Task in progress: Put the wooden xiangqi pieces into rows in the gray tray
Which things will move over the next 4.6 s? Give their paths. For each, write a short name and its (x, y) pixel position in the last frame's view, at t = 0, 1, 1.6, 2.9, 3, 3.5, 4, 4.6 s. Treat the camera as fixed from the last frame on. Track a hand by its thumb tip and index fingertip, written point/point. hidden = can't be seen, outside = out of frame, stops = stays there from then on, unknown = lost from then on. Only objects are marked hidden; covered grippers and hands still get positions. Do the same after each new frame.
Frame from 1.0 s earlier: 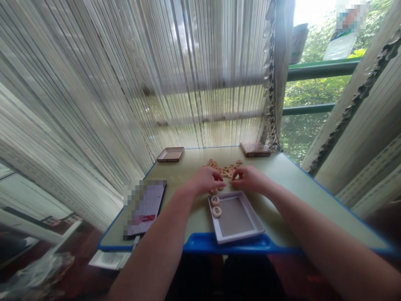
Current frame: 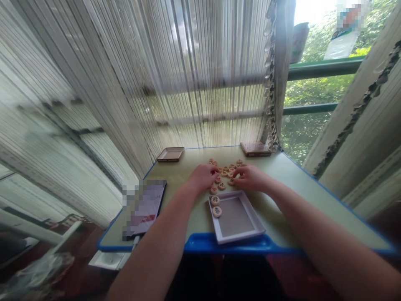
round wooden xiangqi piece: hidden hidden hidden hidden hidden (225, 181) (227, 211) (217, 205)
left hand: (218, 174)/(220, 174) (215, 170)/(216, 168) (205, 163)/(209, 162) (210, 173)/(212, 172) (210, 170)/(212, 171) (210, 189)/(205, 194) (213, 203)/(208, 204) (214, 203)/(210, 203)
right hand: (233, 181)/(232, 179) (232, 172)/(233, 165) (229, 174)/(229, 167) (224, 188)/(224, 185) (223, 188)/(222, 183) (224, 187)/(224, 183) (231, 217)/(227, 210) (218, 209)/(219, 202)

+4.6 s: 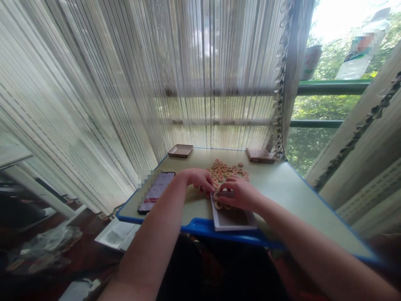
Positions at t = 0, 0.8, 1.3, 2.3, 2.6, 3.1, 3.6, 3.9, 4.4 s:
round wooden xiangqi piece: (219, 196) (218, 196) (226, 203) (220, 203) stops
left hand: (216, 194)/(212, 195) (217, 194)/(212, 195) (217, 194)/(213, 195) (217, 195)/(213, 195) (218, 195)/(213, 195) (218, 194)/(212, 195) (217, 192)/(213, 193) (219, 188)/(213, 191) (215, 169)/(214, 170)
right hand: (219, 199)/(221, 194) (225, 207)/(222, 206) (231, 210)/(228, 205) (219, 208)/(228, 204) (220, 206)/(229, 206) (227, 208)/(228, 207) (233, 195)/(230, 197) (238, 175)/(236, 176) (242, 175)/(242, 173)

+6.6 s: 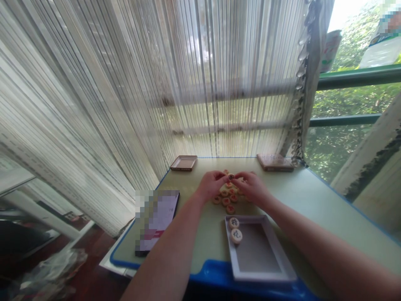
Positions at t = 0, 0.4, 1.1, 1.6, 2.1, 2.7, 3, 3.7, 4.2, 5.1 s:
round wooden xiangqi piece: (231, 177) (230, 179) (248, 249) (247, 248) (243, 247) (241, 245) stops
left hand: (231, 178)/(231, 180) (230, 178)/(229, 181) (229, 210)/(230, 205) (230, 230)/(226, 215) (235, 241)/(230, 217) (238, 242)/(230, 215) (236, 241)/(231, 215) (235, 239)/(231, 215) (234, 239)/(231, 215) (241, 243)/(229, 211)
right hand: (232, 179)/(233, 179) (230, 184)/(230, 178) (251, 262)/(250, 250) (253, 263)/(254, 246) (251, 263)/(249, 250) (249, 254)/(249, 251) (245, 258)/(249, 253) (243, 262)/(247, 254) (246, 259)/(246, 253) (270, 233)/(263, 224)

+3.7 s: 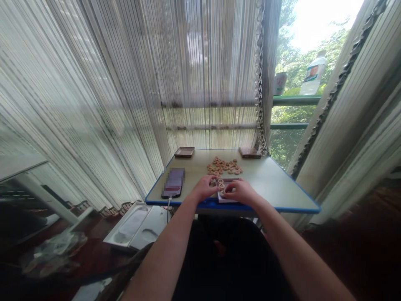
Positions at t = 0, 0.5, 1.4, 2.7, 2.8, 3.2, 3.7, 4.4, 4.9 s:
left hand: (219, 188)/(217, 178) (219, 188)/(218, 178) (222, 188)/(217, 176) (224, 202)/(221, 175) (224, 201)/(221, 175) (224, 200)/(220, 176) (218, 171)/(215, 167) (220, 160)/(220, 158) (226, 168)/(226, 167)
right hand: (223, 194)/(225, 194) (224, 194)/(225, 193) (238, 182)/(236, 181) (240, 183)/(237, 179) (240, 183)/(237, 179) (238, 181)/(237, 178) (239, 177)/(238, 175) (230, 164)/(230, 162) (235, 164)/(232, 163)

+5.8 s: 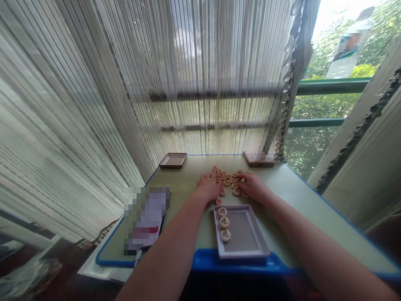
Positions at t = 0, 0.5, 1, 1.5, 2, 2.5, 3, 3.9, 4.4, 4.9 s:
left hand: (222, 181)/(214, 173) (226, 178)/(224, 178) (229, 180)/(226, 180) (234, 179)/(236, 176) (231, 173)/(233, 172) (222, 170)/(224, 168) (223, 182)/(223, 181) (230, 183)/(231, 184) (227, 184)/(229, 185) (223, 180)/(226, 175)
right hand: (239, 182)/(234, 178) (237, 183)/(234, 180) (235, 183)/(234, 178) (234, 176)/(235, 171) (234, 177)/(235, 175) (238, 180)/(235, 178) (234, 186)/(233, 186) (236, 184)/(235, 186) (236, 184)/(234, 185) (236, 183)/(235, 181)

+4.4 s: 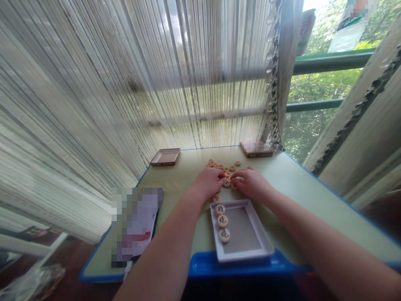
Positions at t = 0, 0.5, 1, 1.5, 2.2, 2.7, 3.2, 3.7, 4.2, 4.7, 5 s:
round wooden xiangqi piece: hidden hidden hidden hidden hidden hidden hidden (226, 171) (227, 172) (228, 173) (233, 177)
left hand: (223, 179)/(226, 179) (219, 174)/(222, 168) (223, 175)/(223, 175) (226, 177)/(222, 176) (225, 179)/(222, 176) (221, 177)/(223, 171) (225, 176)/(224, 171) (227, 175)/(225, 169) (229, 176)/(229, 173) (229, 180)/(230, 177) (222, 176)/(222, 171)
right hand: (233, 178)/(231, 179) (233, 176)/(233, 174) (234, 176)/(232, 175) (234, 174)/(234, 172) (236, 173)/(233, 171) (237, 174)/(233, 170) (236, 172)/(233, 171) (229, 176)/(226, 171) (229, 176)/(227, 171) (230, 179)/(228, 174) (234, 182)/(233, 179)

